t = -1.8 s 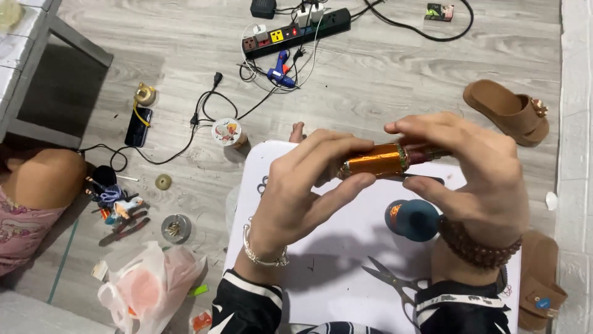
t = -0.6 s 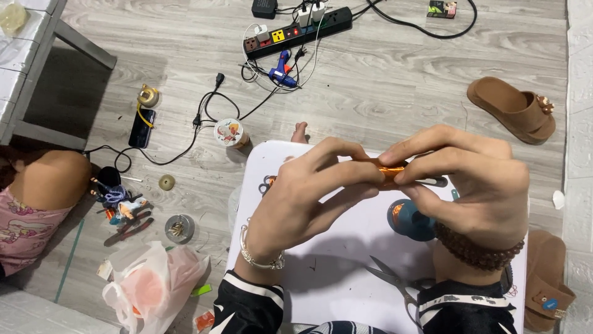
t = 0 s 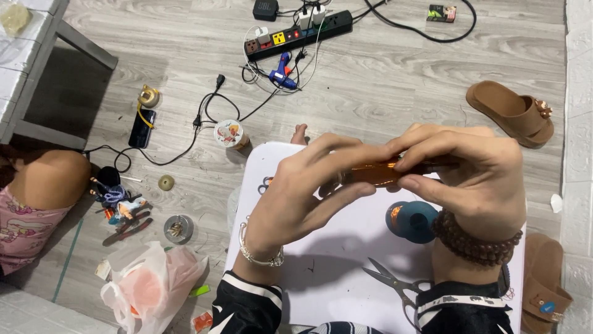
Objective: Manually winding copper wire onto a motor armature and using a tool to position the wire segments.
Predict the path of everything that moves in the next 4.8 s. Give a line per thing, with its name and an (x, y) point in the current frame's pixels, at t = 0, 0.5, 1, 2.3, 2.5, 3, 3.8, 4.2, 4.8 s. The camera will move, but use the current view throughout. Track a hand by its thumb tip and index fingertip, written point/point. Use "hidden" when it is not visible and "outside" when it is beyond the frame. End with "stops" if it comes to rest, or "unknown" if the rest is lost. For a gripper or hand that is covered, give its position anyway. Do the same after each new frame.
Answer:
copper-wound motor armature with steel shaft: (383, 173) (382, 167) (381, 173) (388, 180) (386, 174) (399, 153) (395, 155) (398, 158) (400, 158)
left hand: (372, 187)/(384, 148) (375, 183)/(369, 146) (385, 187)/(374, 152) (397, 197)/(382, 159) (392, 193)/(381, 154) (371, 169)/(390, 132) (366, 149)/(398, 128) (370, 163)/(387, 130) (388, 184)/(392, 128)
right hand: (396, 179)/(400, 165) (394, 180)/(408, 161) (401, 182)/(405, 164) (402, 196)/(409, 172) (400, 185)/(405, 160) (413, 157)/(429, 125) (410, 159)/(421, 117) (425, 168)/(425, 117) (431, 146)/(449, 102)

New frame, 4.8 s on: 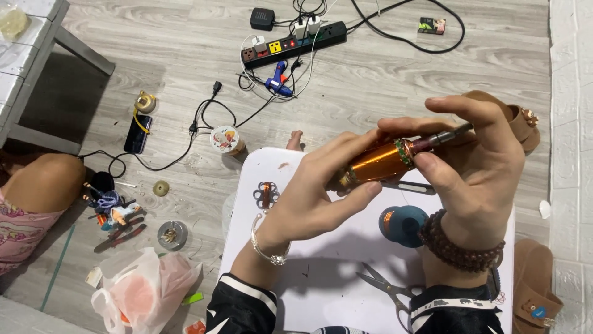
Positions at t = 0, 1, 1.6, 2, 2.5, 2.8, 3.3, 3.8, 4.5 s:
copper-wound motor armature with steel shaft: (388, 160) (372, 165) (359, 173) (350, 176) (352, 177) stops
left hand: (377, 185)/(381, 131) (379, 179)/(362, 143) (374, 192)/(344, 152) (368, 189)/(337, 158) (369, 198)/(337, 161) (371, 192)/(338, 162) (373, 195)/(339, 159) (371, 194)/(338, 162) (371, 189)/(339, 161)
right hand: (417, 148)/(433, 106) (397, 175)/(417, 174) (396, 180)/(400, 182) (394, 203)/(392, 182) (393, 210)/(391, 185) (395, 206)/(391, 185) (395, 201)/(389, 182) stops

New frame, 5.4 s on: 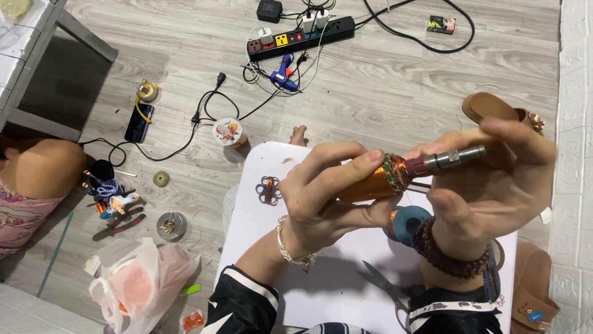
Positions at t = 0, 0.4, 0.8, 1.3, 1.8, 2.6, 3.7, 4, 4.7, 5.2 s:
copper-wound motor armature with steel shaft: (379, 181) (380, 182) (385, 188) (384, 186) (384, 190) (384, 185) (385, 183) (385, 183) (385, 188) (386, 193)
left hand: (395, 203)/(374, 158) (397, 201)/(376, 157) (397, 216)/(380, 165) (394, 208)/(377, 163) (395, 222)/(379, 167) (394, 211)/(378, 159) (391, 204)/(381, 157) (393, 204)/(381, 160) (394, 207)/(384, 162) (391, 206)/(387, 167)
right hand: (436, 192)/(495, 128) (409, 192)/(443, 143) (411, 202)/(448, 151) (411, 199)/(457, 148) (408, 200)/(447, 151) (405, 189)/(442, 157) (402, 192)/(413, 162) (402, 191)/(414, 163) (400, 197)/(411, 166) (397, 206)/(413, 176)

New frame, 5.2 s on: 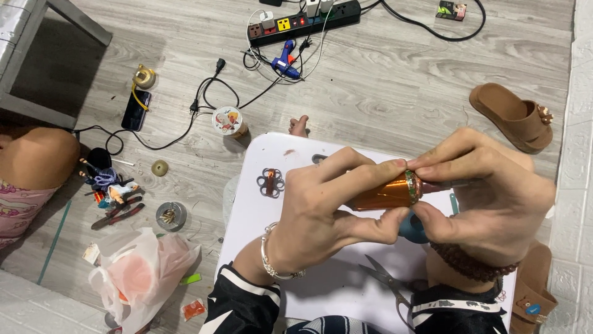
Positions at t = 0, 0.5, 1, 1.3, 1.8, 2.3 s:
copper-wound motor armature with steel shaft: (397, 191) (394, 192) (394, 194) (396, 195) (395, 196) (386, 167)
left hand: (402, 205)/(402, 164) (400, 206)/(399, 168) (398, 202)/(398, 169) (401, 202)/(398, 168) (405, 208)/(397, 169) (395, 185)/(386, 148)
right hand: (408, 205)/(427, 174) (408, 205)/(424, 172) (410, 208)/(425, 175) (410, 205)/(425, 174) (406, 205)/(423, 175) (404, 173)/(410, 146)

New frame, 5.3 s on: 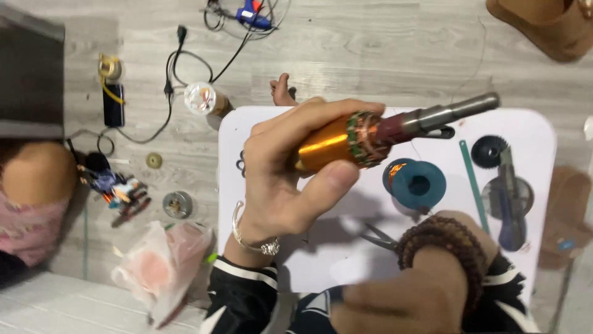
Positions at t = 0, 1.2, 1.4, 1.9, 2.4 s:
copper-wound motor armature with steel shaft: (347, 142) (331, 147) (333, 135) (345, 119) (349, 120)
left hand: (350, 170)/(368, 114) (348, 187)/(322, 117) (306, 186)/(324, 95) (332, 171)/(327, 89) (344, 168)/(329, 87)

